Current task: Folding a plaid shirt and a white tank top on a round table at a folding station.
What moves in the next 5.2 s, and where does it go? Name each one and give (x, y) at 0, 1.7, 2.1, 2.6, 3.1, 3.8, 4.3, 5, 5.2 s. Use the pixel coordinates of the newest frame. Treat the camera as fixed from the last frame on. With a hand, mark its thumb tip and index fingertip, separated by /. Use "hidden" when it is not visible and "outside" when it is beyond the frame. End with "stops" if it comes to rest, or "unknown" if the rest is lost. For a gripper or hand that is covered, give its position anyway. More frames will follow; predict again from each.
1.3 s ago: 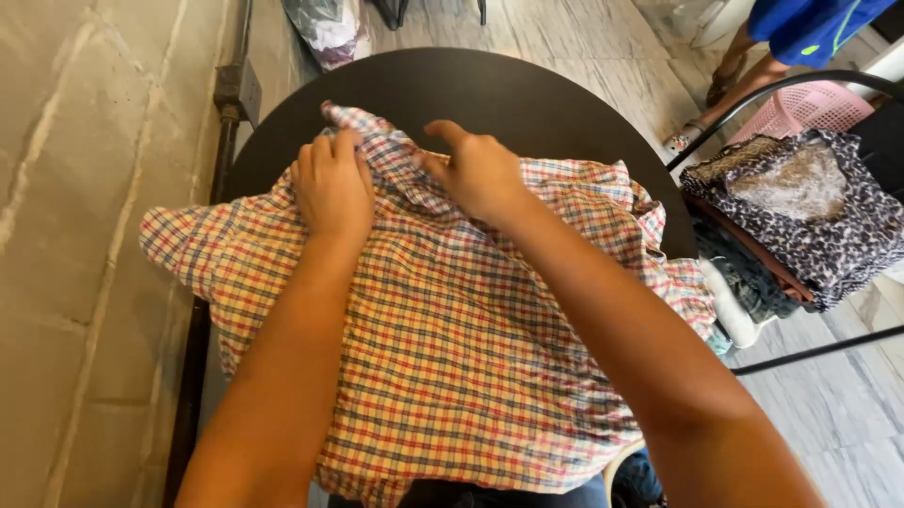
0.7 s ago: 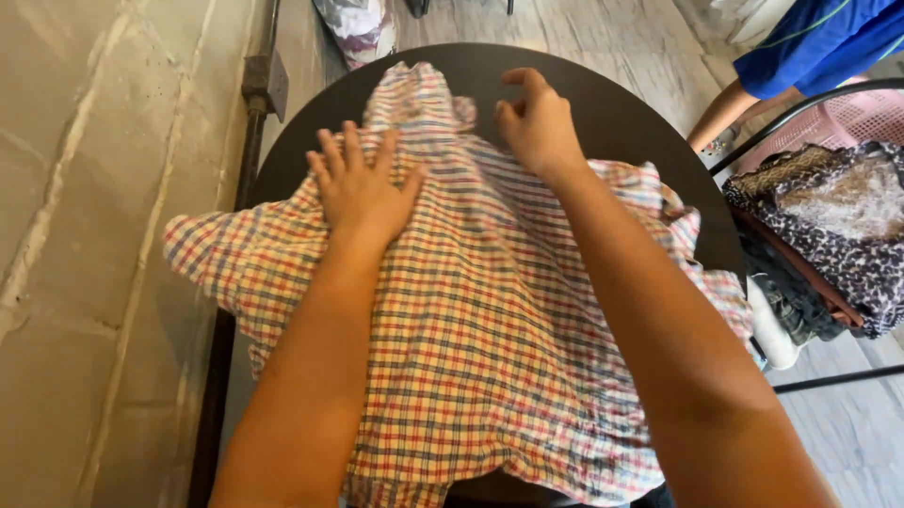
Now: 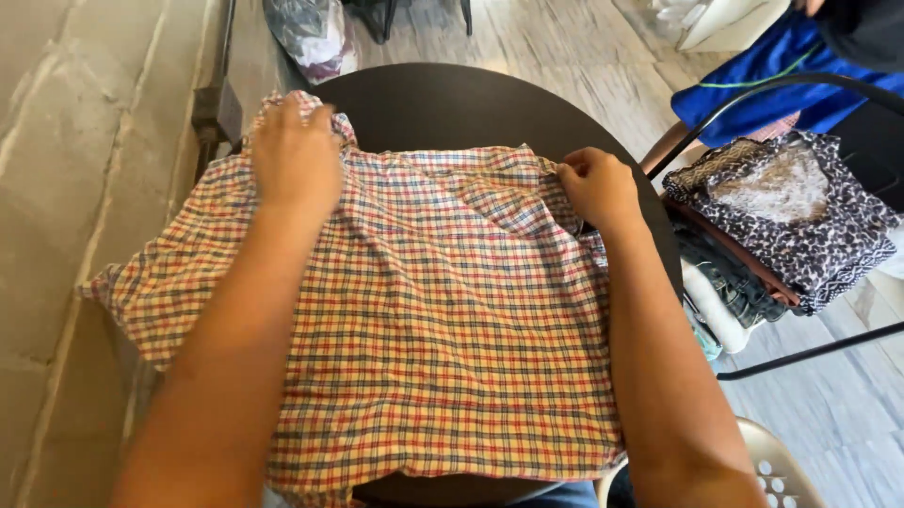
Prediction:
red, blue and cream plaid shirt: (388, 296) (435, 261) (394, 273) (390, 293) (390, 293) (390, 293) (390, 293) (425, 309) (421, 304)
left hand: (333, 139)/(327, 104) (312, 105)/(290, 88) (420, 158)/(384, 120) (407, 182)/(370, 150) (385, 177)/(354, 157) (358, 179)/(344, 153) (365, 181)/(340, 147) (394, 186)/(360, 159) (392, 190)/(360, 160)

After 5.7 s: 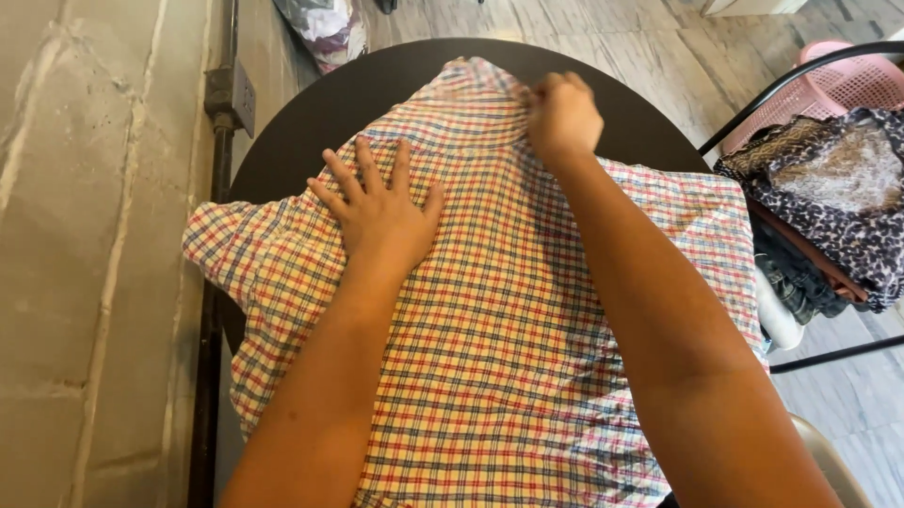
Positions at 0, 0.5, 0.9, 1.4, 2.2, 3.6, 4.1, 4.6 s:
red, blue and cream plaid shirt: (466, 296) (468, 301) (468, 301) (468, 301) (428, 262) (431, 285) (466, 311) (441, 317)
left hand: (438, 181)/(398, 141) (436, 184)/(385, 131) (440, 186)/(392, 143) (439, 181)/(390, 139) (348, 161)/(293, 122) (500, 337)/(475, 268) (383, 328)/(347, 267) (334, 306)/(296, 254)
right hand: (531, 97)/(529, 100) (417, 167)/(400, 130) (410, 110)/(414, 75) (506, 169)/(494, 114) (531, 173)/(532, 125) (614, 308)/(648, 262) (609, 325)/(603, 267) (436, 381)/(426, 308)

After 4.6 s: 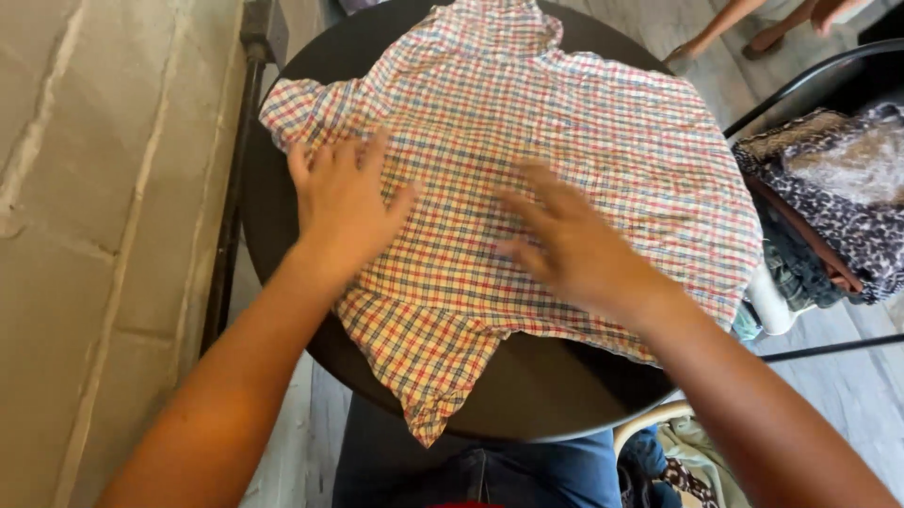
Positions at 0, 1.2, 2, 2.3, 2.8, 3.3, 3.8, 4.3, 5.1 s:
red, blue and cream plaid shirt: (516, 198) (516, 193) (522, 185) (525, 179) (522, 174) (526, 169) (518, 172) (519, 179) (516, 182)
left hand: (415, 180)/(385, 131) (373, 103)/(351, 61) (456, 170)/(468, 154) (490, 350)/(490, 218) (445, 267)/(449, 247) (416, 240)/(432, 254) (441, 248)/(437, 223) (470, 322)/(454, 296) (504, 345)/(482, 339)
right hand: (503, 251)/(499, 192) (471, 203)/(462, 147) (473, 376)/(460, 348) (499, 262)/(496, 281) (520, 260)/(501, 251) (476, 297)/(480, 289) (552, 320)/(538, 313) (497, 340)/(492, 330) (475, 263)/(446, 215)

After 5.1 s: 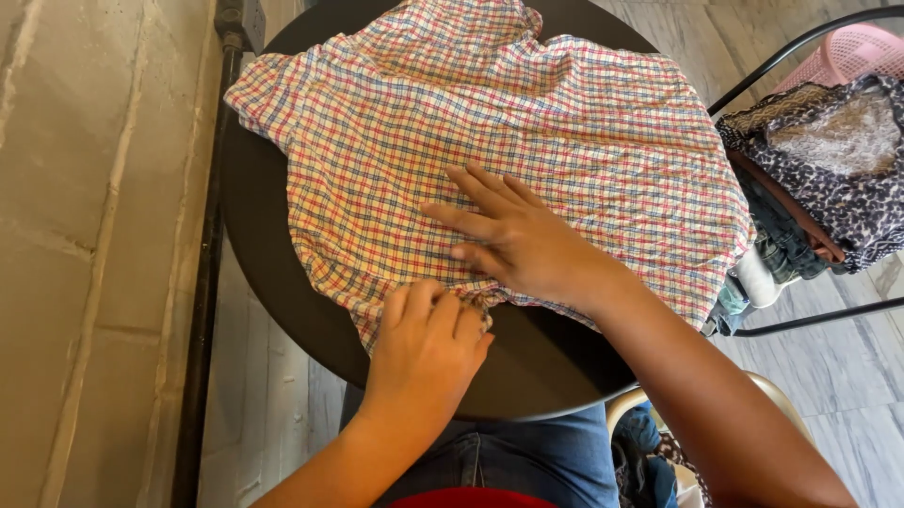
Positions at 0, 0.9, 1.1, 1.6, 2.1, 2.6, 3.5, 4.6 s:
red, blue and cream plaid shirt: (494, 169) (490, 186) (490, 186) (494, 185) (495, 196) (480, 210) (506, 181) (511, 149)
left hand: (490, 331)/(468, 326) (377, 221)/(359, 168) (369, 232)/(341, 177) (443, 146)/(412, 103) (426, 183)/(389, 141) (514, 80)/(490, 43) (505, 214)/(488, 170) (394, 188)/(403, 163)
right hand: (456, 252)/(425, 205) (407, 327)/(384, 264) (407, 363)/(365, 302) (453, 207)/(438, 164) (489, 243)/(462, 203) (560, 99)/(562, 64) (641, 272)/(646, 212) (750, 224)/(737, 206)

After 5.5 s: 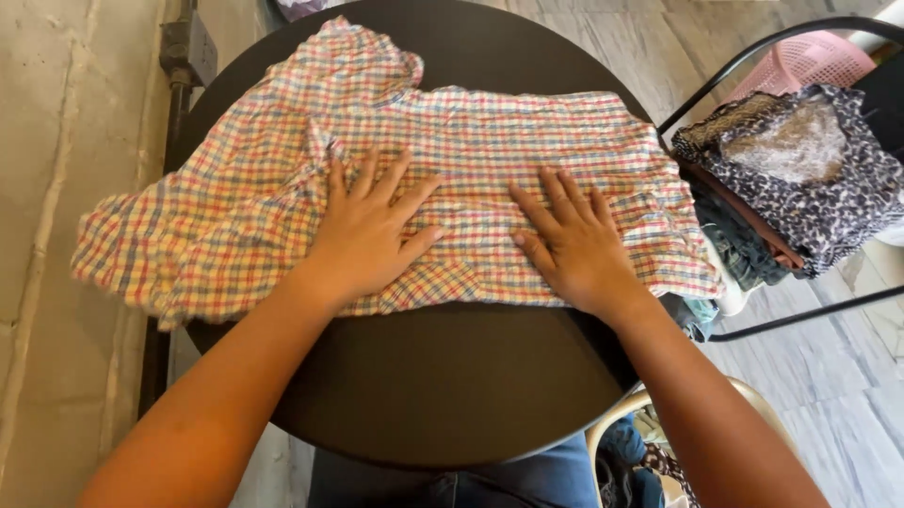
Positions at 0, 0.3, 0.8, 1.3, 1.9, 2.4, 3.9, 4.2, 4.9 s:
red, blue and cream plaid shirt: (410, 205) (424, 199) (424, 199) (424, 199) (409, 205) (417, 203) (416, 204) (416, 204) (444, 210)
left hand: (439, 230)/(438, 177) (433, 229)/(431, 182) (438, 222)/(434, 175) (403, 138)/(385, 106) (326, 134)/(299, 139) (316, 140)/(292, 124) (405, 124)/(398, 119) (385, 105)/(374, 107) (341, 117)/(352, 115)
right hand: (514, 234)/(507, 185) (546, 226)/(545, 186) (616, 200)/(638, 167) (409, 93)/(407, 52) (351, 228)/(366, 202) (376, 154)/(398, 165) unknown

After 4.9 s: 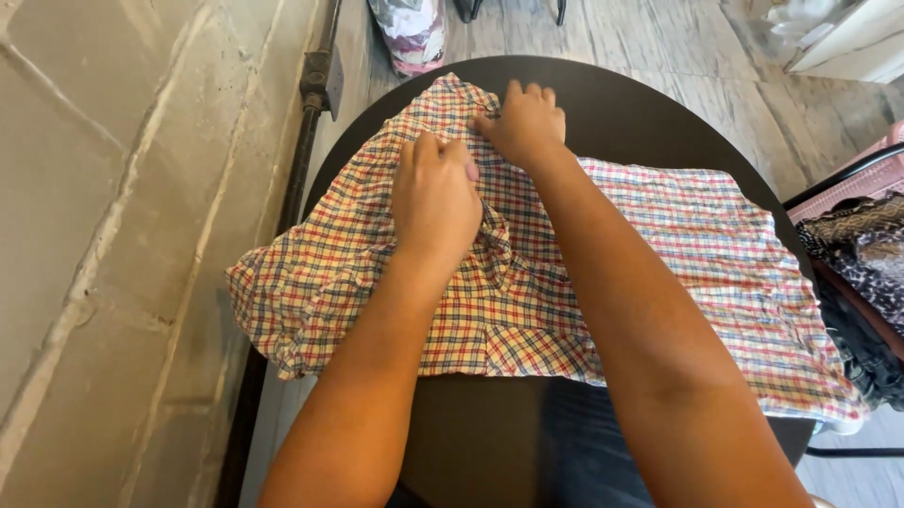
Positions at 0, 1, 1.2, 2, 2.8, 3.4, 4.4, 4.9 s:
red, blue and cream plaid shirt: (530, 268) (522, 287) (514, 283) (503, 284) (505, 282) (508, 290) (532, 244) (493, 247)
left hand: (455, 173)/(466, 173) (452, 334)/(446, 279) (433, 304)/(431, 278) (496, 241)/(483, 203) (511, 261)/(515, 244) (546, 278)/(536, 231) (487, 190)/(463, 158) (465, 192)/(437, 150)
right hand: (473, 119)/(508, 104) (634, 318)/(617, 291) (657, 293)/(649, 261) (687, 268)/(684, 231) (733, 321)/(720, 294) (649, 281)/(666, 241) (524, 228)/(533, 180) (677, 209)/(701, 181)

